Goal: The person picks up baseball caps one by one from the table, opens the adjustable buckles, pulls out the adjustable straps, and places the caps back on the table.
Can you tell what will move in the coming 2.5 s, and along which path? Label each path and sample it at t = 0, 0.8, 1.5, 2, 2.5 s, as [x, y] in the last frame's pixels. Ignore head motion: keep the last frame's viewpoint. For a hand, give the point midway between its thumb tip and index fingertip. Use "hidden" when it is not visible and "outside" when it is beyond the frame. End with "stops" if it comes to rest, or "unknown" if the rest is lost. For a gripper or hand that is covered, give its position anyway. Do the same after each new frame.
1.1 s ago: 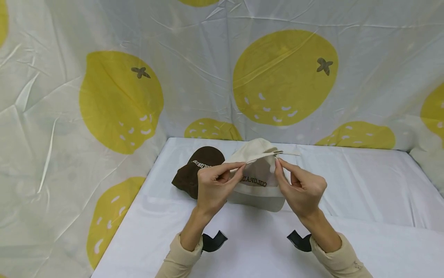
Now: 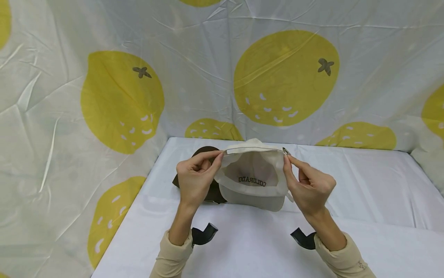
off-white baseball cap: [252, 173] [253, 173] [258, 173] [277, 181] [293, 172]
left hand: [219, 156] [219, 155] [227, 156] [243, 147] [264, 139]
right hand: [284, 158] [285, 156] [292, 158] [315, 152] [334, 141]

